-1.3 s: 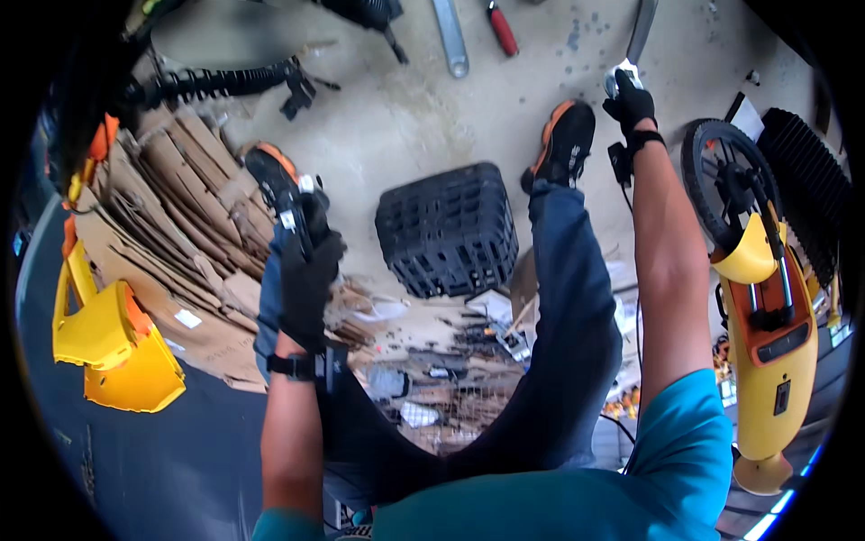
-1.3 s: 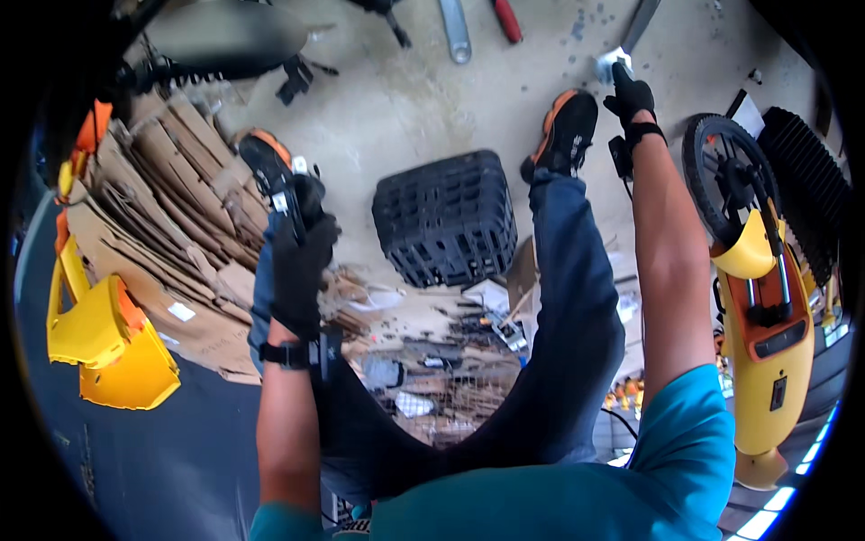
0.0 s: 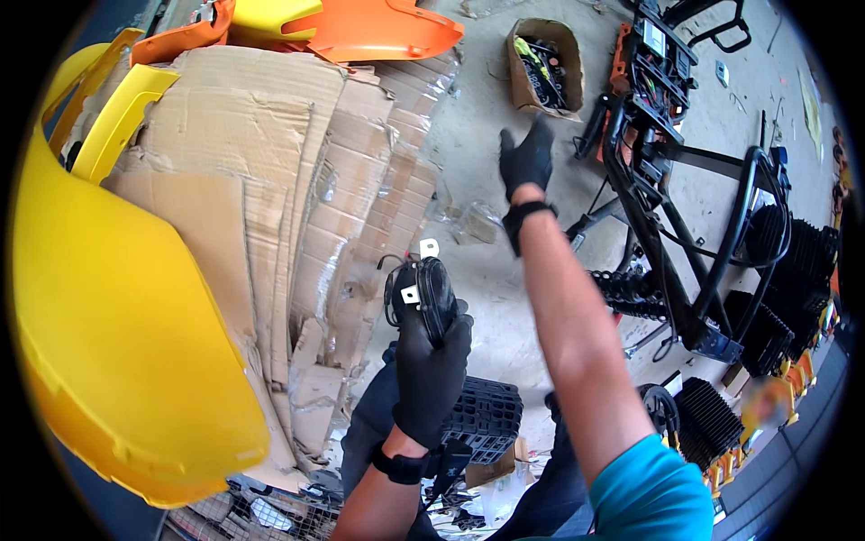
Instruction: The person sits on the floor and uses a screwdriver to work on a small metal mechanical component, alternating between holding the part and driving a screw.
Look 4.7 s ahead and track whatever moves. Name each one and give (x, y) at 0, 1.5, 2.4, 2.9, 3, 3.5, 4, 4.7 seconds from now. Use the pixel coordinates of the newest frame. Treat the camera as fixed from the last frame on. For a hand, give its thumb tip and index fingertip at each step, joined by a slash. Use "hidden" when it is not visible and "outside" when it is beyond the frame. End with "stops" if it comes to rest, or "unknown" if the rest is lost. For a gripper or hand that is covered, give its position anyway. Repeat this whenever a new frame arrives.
black oval instrument housing with metal brackets: (423, 293) (493, 332) (566, 380) (568, 399) (565, 412) (547, 452) (563, 448) (578, 435)
small cardboard box of hardware: (545, 68) (531, 352) (542, 357) stops
black plastic crate: (480, 419) (480, 419) (415, 414) (419, 414) (421, 409) (445, 411) stops
yellow and black screwdriver: (528, 54) (517, 349) (530, 351) stops
left hand: (461, 323)/(448, 301) (512, 357)/(502, 338) (569, 396)/(565, 370) (573, 416)/(567, 393) (571, 422)/(566, 399) (568, 459)/(568, 437) (590, 459)/(588, 440) (586, 442)/(588, 429)
right hand: (507, 133)/(538, 115) (543, 368)/(544, 363) (436, 422)/(455, 407) (441, 419)/(444, 412) (444, 416)/(448, 411) (467, 396)/(471, 395) (521, 390)/(521, 384) (555, 519)/(558, 509)

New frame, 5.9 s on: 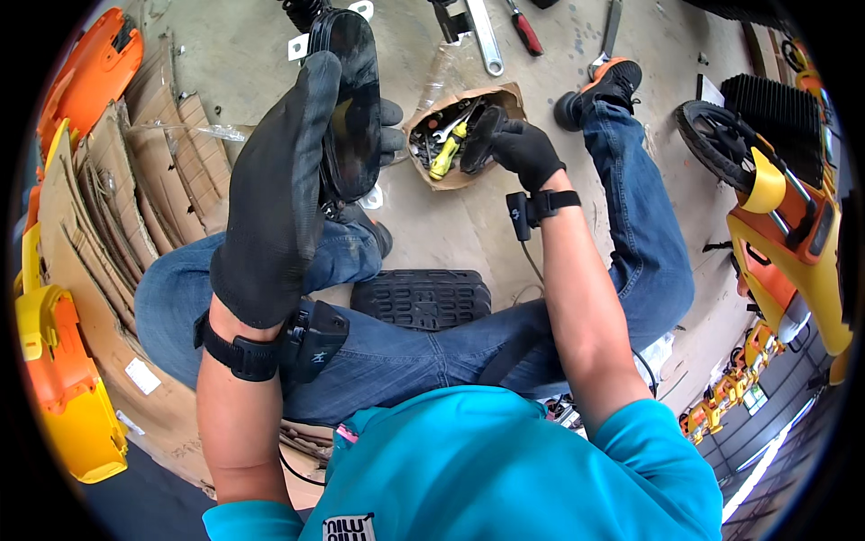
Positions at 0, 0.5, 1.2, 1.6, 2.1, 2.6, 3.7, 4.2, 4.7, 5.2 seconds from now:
black oval instrument housing with metal brackets: (349, 105) (398, 109) (410, 136) (411, 131) (389, 110) (390, 112) (396, 116) (414, 113) (393, 105) (385, 98)
black oval display panel: (480, 138) (545, 160) (532, 146) (558, 139) (590, 120) (590, 130) (579, 134) (558, 116) (529, 80) (525, 68)
left hand: (313, 92)/(369, 79) (370, 62)/(425, 81) (380, 104)/(431, 115) (377, 93)/(433, 111) (349, 72)/(409, 75) (349, 78)/(411, 87) (361, 79)/(414, 90) (361, 80)/(433, 78) (346, 79)/(415, 76) (332, 70)/(411, 68)
right hand: (489, 132)/(489, 136) (566, 160)/(557, 147) (553, 152)/(540, 134) (575, 139)/(563, 123) (601, 126)/(594, 112) (599, 126)/(593, 111) (577, 128)/(573, 116) (556, 108)/(556, 102) (532, 88)/(533, 81) (476, 121)/(478, 118)

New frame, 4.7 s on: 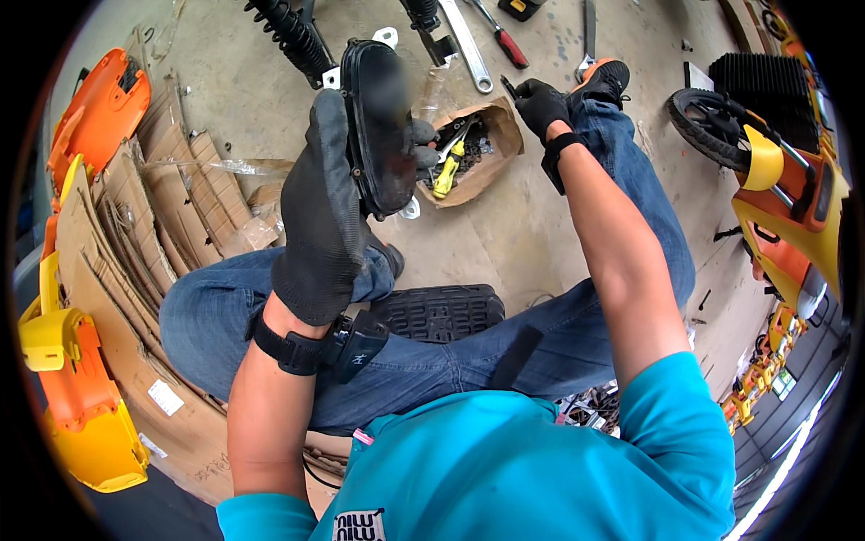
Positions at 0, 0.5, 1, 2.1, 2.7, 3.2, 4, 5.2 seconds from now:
black oval instrument housing with metal brackets: (378, 127) (370, 121) (377, 125) (382, 133) (397, 138) (395, 140) (403, 146) (403, 146)
yellow and black screwdriver: (453, 161) (453, 161) (456, 156) (628, 152) (568, 169) (563, 183) (564, 189) (560, 174)
left hand: (334, 109)/(396, 100) (321, 103)/(391, 94) (323, 104)/(396, 97) (352, 118)/(400, 113) (370, 124)/(416, 125) (377, 122)/(410, 118) (392, 137)/(412, 124) (395, 132)/(413, 130)
right hand: (519, 98)/(519, 91) (470, 137)/(471, 134) (437, 170)/(447, 163) (634, 176)/(626, 136) (598, 185)/(583, 145) (605, 169)/(575, 159) (587, 176)/(564, 175) (605, 148)/(568, 139)

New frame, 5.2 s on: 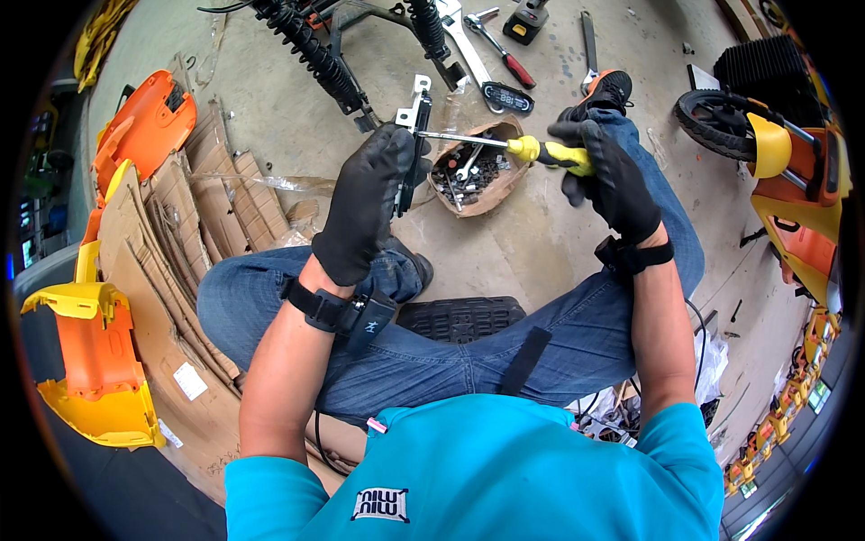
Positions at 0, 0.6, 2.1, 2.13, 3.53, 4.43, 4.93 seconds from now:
left hand: (405, 136)/(422, 137) (400, 137)/(418, 135) (394, 134)/(411, 133) (394, 134)/(411, 133) (389, 128)/(414, 132) (404, 132)/(430, 142) (406, 136)/(430, 143)
right hand: (587, 137)/(557, 136) (569, 143)/(555, 140) (575, 147)/(551, 150) (576, 145)/(554, 145) (600, 142)/(579, 133) (592, 140)/(573, 134) (590, 137)/(572, 133)

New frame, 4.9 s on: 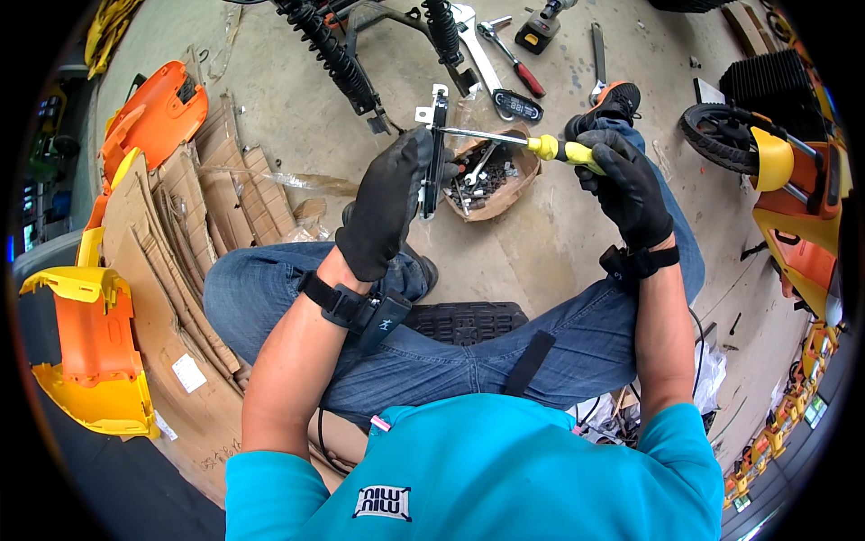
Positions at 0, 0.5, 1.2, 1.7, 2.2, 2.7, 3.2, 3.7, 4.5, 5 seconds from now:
black oval instrument housing with metal brackets: (434, 157) (432, 151) (428, 156) (425, 156) (414, 143) (403, 142) (417, 147) (413, 147) (417, 142) (430, 156)
small cardboard box of hardware: (492, 173) (492, 173) (492, 173) (492, 173) (492, 173) (488, 173) (468, 121) stops
black oval display panel: (518, 105) (518, 105) (518, 105) (518, 105) (518, 105) (518, 105) (518, 105) (518, 105) (505, 190) (502, 190)
yellow and black screwdriver: (549, 147) (546, 153) (537, 156) (536, 151) (597, 109) (534, 186) (496, 128) (548, 115) (532, 182) (559, 151)
left hand: (423, 137)/(444, 145) (422, 134)/(443, 140) (417, 139)/(437, 144) (414, 134)/(434, 142) (400, 122)/(422, 131) (387, 121)/(413, 126) (400, 137)/(427, 135) (395, 137)/(422, 139) (407, 123)/(427, 133) (416, 135)/(437, 142)
right hand: (599, 145)/(581, 142) (604, 140)/(576, 154) (590, 152)/(565, 153) (577, 155)/(559, 145) (613, 131)/(585, 134) (511, 190)/(506, 196) (462, 144)/(462, 146) (528, 123)/(533, 133) (526, 199)/(529, 197) (544, 170)/(549, 168)

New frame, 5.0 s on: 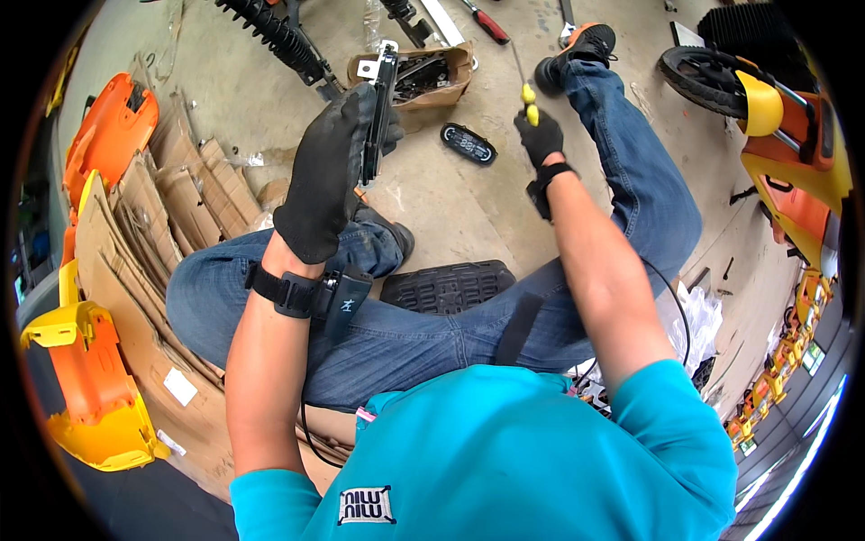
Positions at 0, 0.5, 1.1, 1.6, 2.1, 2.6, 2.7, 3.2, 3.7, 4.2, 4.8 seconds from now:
black oval instrument housing with metal brackets: (378, 115) (403, 123) (370, 100) (416, 115) (444, 112) (461, 138) (449, 130) (415, 97) (429, 96) stops
yellow and black screwdriver: (528, 97) (566, 61) (514, 136) (546, 79) (641, 24) (530, 102) (512, 89) (587, 81) (564, 95) (558, 100) (556, 102)
left hand: (358, 95)/(386, 99) (387, 97)/(415, 115) (342, 80)/(382, 85) (401, 86)/(429, 100) (440, 84)/(464, 90) (460, 133)/(469, 138) (446, 116)/(461, 130) (398, 73)/(425, 91) (414, 78)/(443, 88) stops
right hand: (514, 118)/(520, 115) (567, 82)/(554, 90) (494, 143)/(501, 147) (567, 117)/(554, 93) (697, 96)/(654, 56) (499, 141)/(500, 116) (508, 148)/(506, 113) (649, 120)/(637, 89) (636, 110)/(611, 92) (629, 109)/(603, 96) (625, 111)/(600, 99)

